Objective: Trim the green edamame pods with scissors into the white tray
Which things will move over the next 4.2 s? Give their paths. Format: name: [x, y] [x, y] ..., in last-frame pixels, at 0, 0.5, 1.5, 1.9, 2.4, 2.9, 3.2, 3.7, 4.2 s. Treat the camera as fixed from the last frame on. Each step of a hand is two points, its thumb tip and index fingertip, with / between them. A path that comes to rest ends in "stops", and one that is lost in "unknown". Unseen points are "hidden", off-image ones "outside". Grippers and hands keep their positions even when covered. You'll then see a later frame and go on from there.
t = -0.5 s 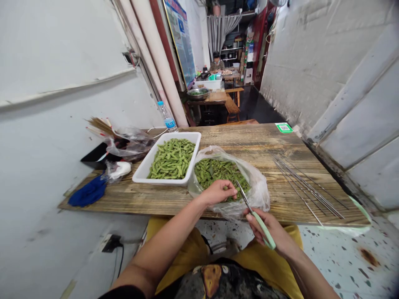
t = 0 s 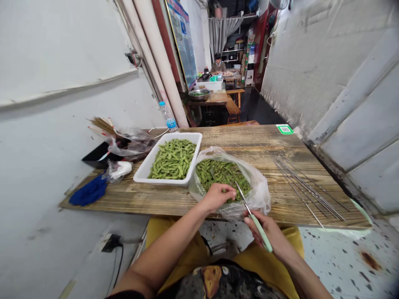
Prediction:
green edamame pod: hidden hidden hidden hidden hidden [225, 178] [231, 181] stops
left hand: [238, 193]/[237, 195] [239, 190]/[232, 191] [222, 176]/[218, 180] [229, 181]/[229, 180] [241, 188]/[235, 186] [231, 186]/[227, 184] [239, 186]/[234, 181] [241, 182]/[235, 183] [240, 186]/[235, 185]
right hand: [243, 218]/[243, 219] [242, 225]/[240, 216] [251, 214]/[246, 213] [252, 214]/[248, 221] [247, 213]/[245, 219] [250, 212]/[248, 217] [248, 213]/[245, 215] [246, 213]/[243, 215] [245, 210]/[244, 215]

